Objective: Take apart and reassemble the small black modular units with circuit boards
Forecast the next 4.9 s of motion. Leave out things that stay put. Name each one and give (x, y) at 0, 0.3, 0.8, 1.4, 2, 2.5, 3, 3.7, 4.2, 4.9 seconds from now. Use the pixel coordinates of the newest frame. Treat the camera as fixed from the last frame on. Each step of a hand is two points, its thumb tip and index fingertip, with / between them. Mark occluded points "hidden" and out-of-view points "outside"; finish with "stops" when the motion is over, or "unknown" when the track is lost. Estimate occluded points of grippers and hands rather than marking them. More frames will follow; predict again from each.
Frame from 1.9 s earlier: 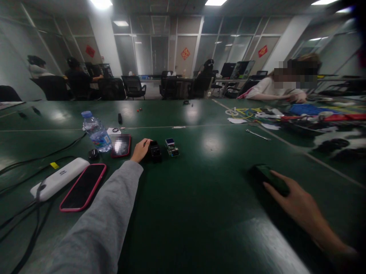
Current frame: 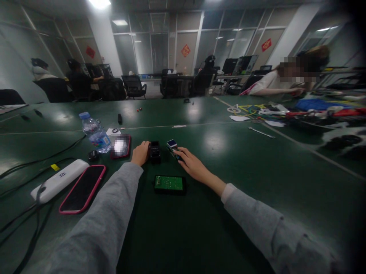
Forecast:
left hand: (148, 149)/(150, 145) (146, 155)/(148, 150) (145, 156)/(148, 151) (146, 156)/(148, 151) (145, 156)/(148, 151) (145, 156)/(148, 151) (151, 159)/(151, 153) stops

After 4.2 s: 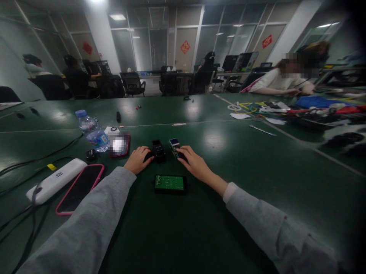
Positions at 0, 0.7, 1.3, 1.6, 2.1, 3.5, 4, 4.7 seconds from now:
circuit board with small screen: (176, 148) (177, 148) (179, 147) (178, 147) (179, 148) (244, 159) (276, 170) outside
right hand: (180, 159)/(177, 150) (181, 158)/(179, 150) (182, 156)/(181, 150) (182, 156)/(181, 148) (182, 157)/(181, 149) (252, 170)/(255, 164) unknown

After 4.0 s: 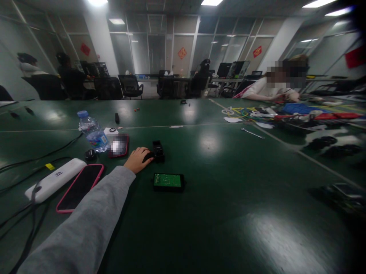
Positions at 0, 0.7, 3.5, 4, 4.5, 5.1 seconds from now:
black plastic module case: (158, 151) (162, 151) hidden hidden (269, 171) (164, 152)
circuit board with small screen: (261, 167) (342, 194) hidden hidden hidden hidden

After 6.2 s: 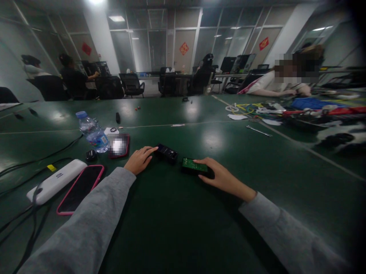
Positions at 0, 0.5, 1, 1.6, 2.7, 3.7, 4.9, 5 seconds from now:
black plastic module case: (196, 167) (187, 155) (176, 156) (173, 158) (174, 156) (174, 156) (178, 151) (178, 151)
green circuit board with small screen: (195, 164) (187, 151) (175, 153) (173, 155) (173, 153) (173, 154) (177, 148) (177, 148)
right hand: (202, 177)/(196, 162) (188, 164)/(188, 149) (177, 169)/(177, 152) (176, 171)/(174, 155) (178, 169)/(172, 156) (178, 170)/(177, 165) (183, 163)/(183, 157) (183, 163)/(183, 157)

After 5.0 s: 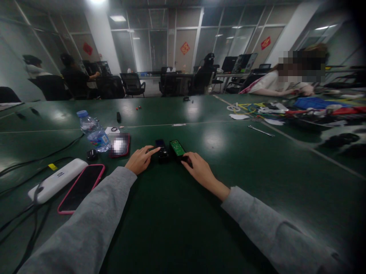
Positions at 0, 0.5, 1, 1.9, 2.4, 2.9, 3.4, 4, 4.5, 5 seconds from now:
right hand: (184, 163)/(184, 157) (184, 161)/(183, 156) (185, 161)/(183, 155) (185, 161)/(181, 154) (185, 160)/(182, 154) (184, 159)/(186, 148) (176, 159)/(182, 147) (182, 155)/(184, 143) (184, 156)/(176, 144) (176, 158)/(172, 146)

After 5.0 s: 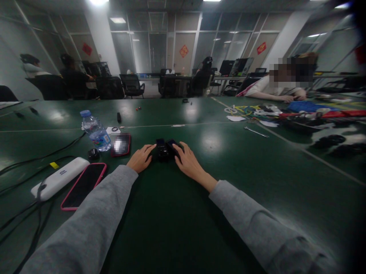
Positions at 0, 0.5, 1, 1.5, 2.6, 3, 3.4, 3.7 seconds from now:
black plastic module case: (162, 150) (162, 150) (162, 150) (162, 150) (162, 150) (162, 150) (161, 144) (174, 146)
black plastic module case: (174, 148) (181, 143) (236, 157) (299, 172) (198, 141) stops
green circuit board with small screen: hidden hidden (180, 146) (180, 146) (180, 141) (189, 142) stops
right hand: (177, 157)/(173, 145) (183, 151)/(183, 140) unknown

